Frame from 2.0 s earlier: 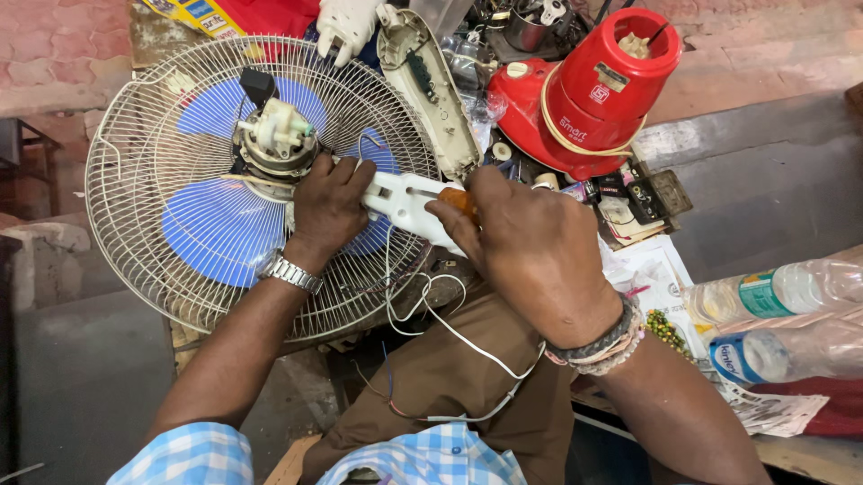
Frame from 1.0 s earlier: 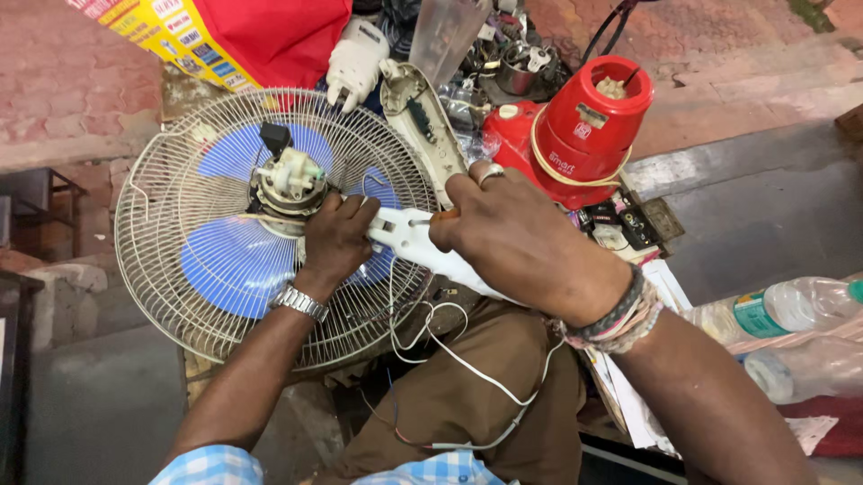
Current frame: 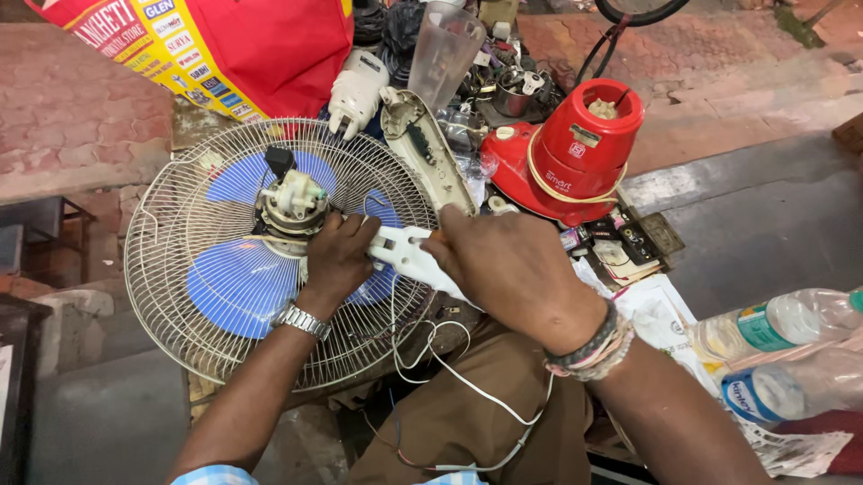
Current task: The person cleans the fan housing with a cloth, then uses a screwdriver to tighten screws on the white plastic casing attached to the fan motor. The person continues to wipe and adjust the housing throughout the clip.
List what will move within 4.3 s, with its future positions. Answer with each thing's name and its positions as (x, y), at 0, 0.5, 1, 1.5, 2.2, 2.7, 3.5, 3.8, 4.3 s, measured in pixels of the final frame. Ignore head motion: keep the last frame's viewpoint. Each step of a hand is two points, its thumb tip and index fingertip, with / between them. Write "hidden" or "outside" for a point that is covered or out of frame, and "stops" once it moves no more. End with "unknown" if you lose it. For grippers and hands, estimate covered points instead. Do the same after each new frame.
orange-handled screwdriver: (440, 237) (442, 237) (445, 239) (444, 239) (447, 237) (449, 235) (451, 234) (457, 234) (446, 236)
right hand: (430, 256)/(452, 239) (441, 255)/(440, 242) (453, 258)/(435, 243) (437, 262)/(441, 218) (458, 262)/(431, 233) (444, 258)/(443, 203) (448, 248)/(464, 218) (448, 252)/(465, 211) (450, 254)/(448, 228)

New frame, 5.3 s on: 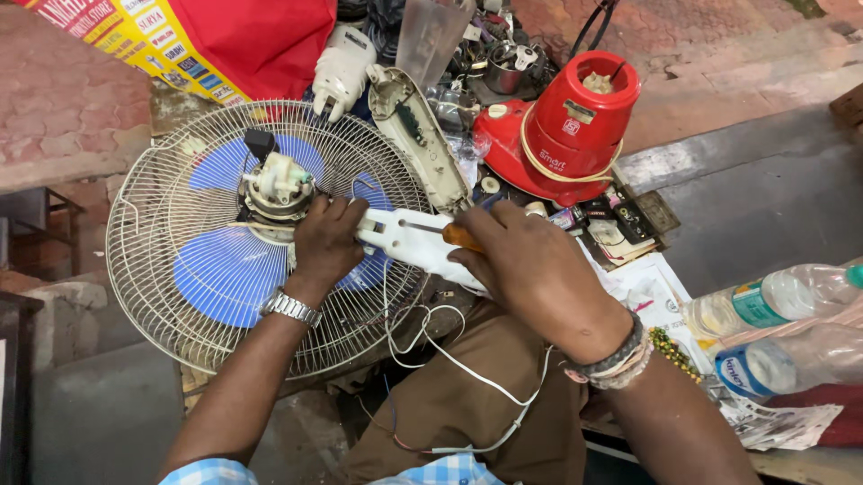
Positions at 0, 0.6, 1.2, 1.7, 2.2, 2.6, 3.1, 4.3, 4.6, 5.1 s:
orange-handled screwdriver: (454, 234) (576, 249) (549, 256) (548, 242) (550, 236) (545, 235) (547, 230) (548, 232) (553, 224) (555, 238)
left hand: (355, 240)/(364, 210) (352, 238)/(360, 213) (348, 235)/(358, 209) (353, 240)/(360, 212) (352, 237)/(362, 214) (353, 234)/(363, 213) (352, 235)/(362, 212) (350, 238)/(362, 209) (347, 240)/(360, 211) (338, 247)/(353, 219)
right hand: (461, 261)/(457, 228) (592, 267)/(607, 241) (565, 288)/(559, 259) (543, 251)/(570, 198) (570, 248)/(571, 222) (560, 246)/(558, 227) (559, 243)/(558, 224) (558, 223)/(574, 206) (561, 228)/(577, 205) (576, 242)/(587, 220)

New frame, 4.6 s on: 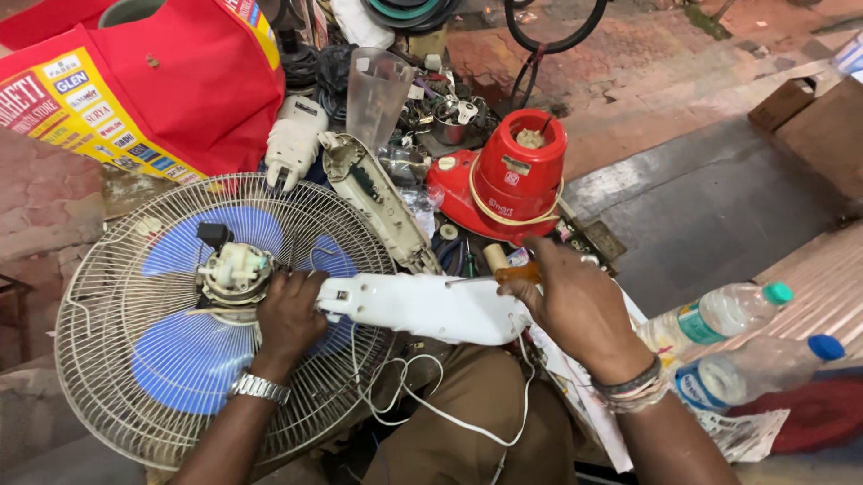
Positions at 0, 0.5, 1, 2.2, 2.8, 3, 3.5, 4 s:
orange-handled screwdriver: (504, 275) (510, 284) (503, 275) (498, 281) (503, 279) (495, 286) (501, 285) (533, 322)
right hand: (511, 279)/(524, 255) (530, 287)/(537, 264) (514, 279)/(504, 259) (507, 285)/(501, 268) (502, 288)/(513, 265) (505, 312)/(483, 277) (501, 303)/(511, 259) (558, 344)/(559, 325)

